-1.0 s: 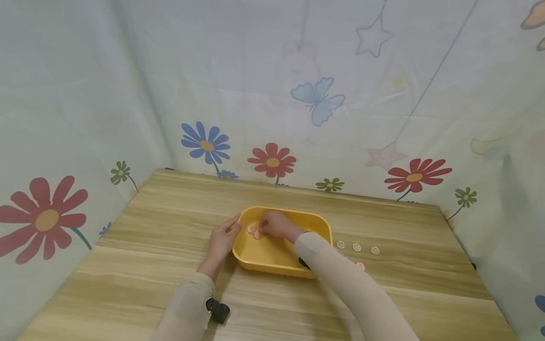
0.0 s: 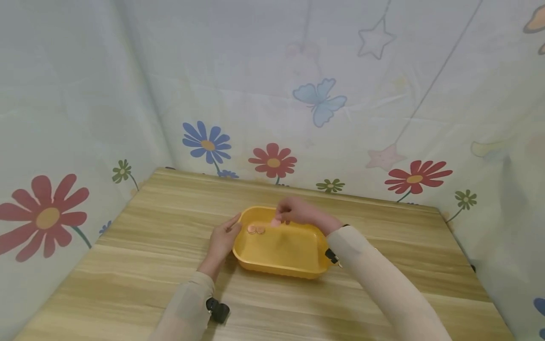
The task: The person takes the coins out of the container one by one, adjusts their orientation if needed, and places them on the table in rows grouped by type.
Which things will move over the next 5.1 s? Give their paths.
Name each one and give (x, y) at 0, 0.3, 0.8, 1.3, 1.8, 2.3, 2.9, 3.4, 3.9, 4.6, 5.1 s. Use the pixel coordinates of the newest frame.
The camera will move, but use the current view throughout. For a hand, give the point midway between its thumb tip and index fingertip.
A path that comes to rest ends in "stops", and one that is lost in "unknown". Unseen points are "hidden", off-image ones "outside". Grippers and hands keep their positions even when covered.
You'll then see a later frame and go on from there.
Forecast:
copper coin: (276, 223) (293, 229) (315, 238) (341, 247) (367, 256) (377, 264) (379, 268) stops
right hand: (274, 218) (290, 223) (311, 233) (336, 241) (361, 251) (372, 259) (375, 263) (373, 263) (372, 263) (362, 234) (341, 217)

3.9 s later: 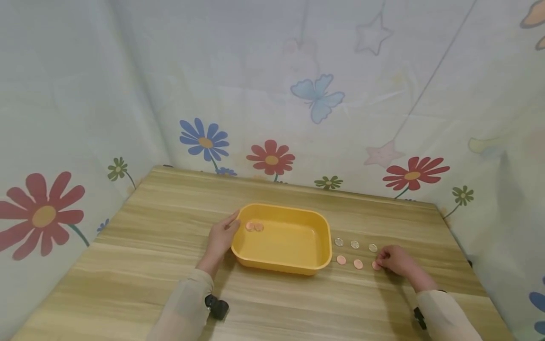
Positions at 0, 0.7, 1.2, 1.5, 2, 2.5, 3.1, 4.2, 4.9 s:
right hand: (370, 259) (360, 230) (339, 214) (324, 208) (287, 206) (261, 212) (257, 224) (255, 228) (257, 221)

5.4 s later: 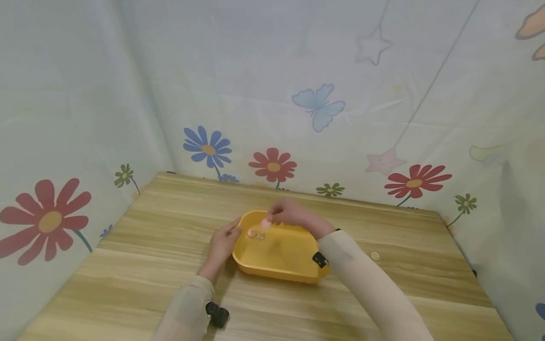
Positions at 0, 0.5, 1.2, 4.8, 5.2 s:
copper coin: (266, 224) (290, 227) (337, 242) (398, 276) (398, 276)
right hand: (264, 219) (288, 222) (332, 237) (392, 251) (369, 234)

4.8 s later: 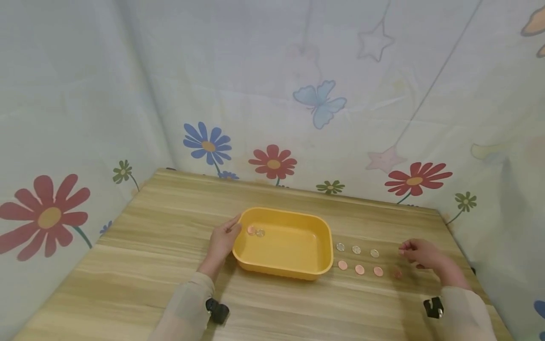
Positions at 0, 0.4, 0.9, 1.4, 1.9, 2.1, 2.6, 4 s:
right hand: (391, 249) (369, 232) (327, 216) (292, 211) (268, 217) (262, 220) (260, 230) (259, 228)

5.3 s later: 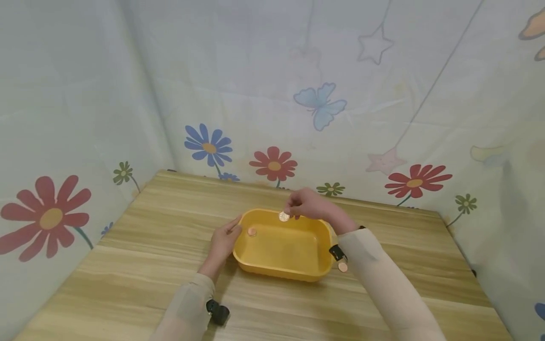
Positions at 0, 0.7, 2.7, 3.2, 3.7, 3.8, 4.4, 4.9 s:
pale gold coin: (284, 216) (336, 237) hidden (392, 257) stops
right hand: (283, 212) (331, 232) unknown

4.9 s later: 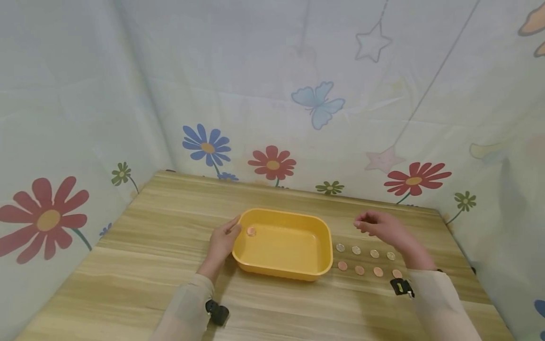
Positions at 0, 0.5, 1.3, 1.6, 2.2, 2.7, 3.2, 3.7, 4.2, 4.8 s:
copper coin: (251, 231) (251, 231) (251, 231) (251, 231) (251, 231) (251, 232) (252, 232) (253, 226) (264, 215) (295, 224)
right hand: (347, 222) (311, 218) (266, 219) (256, 220) (246, 227) (247, 231) (249, 232) (251, 222) (262, 213) (293, 221)

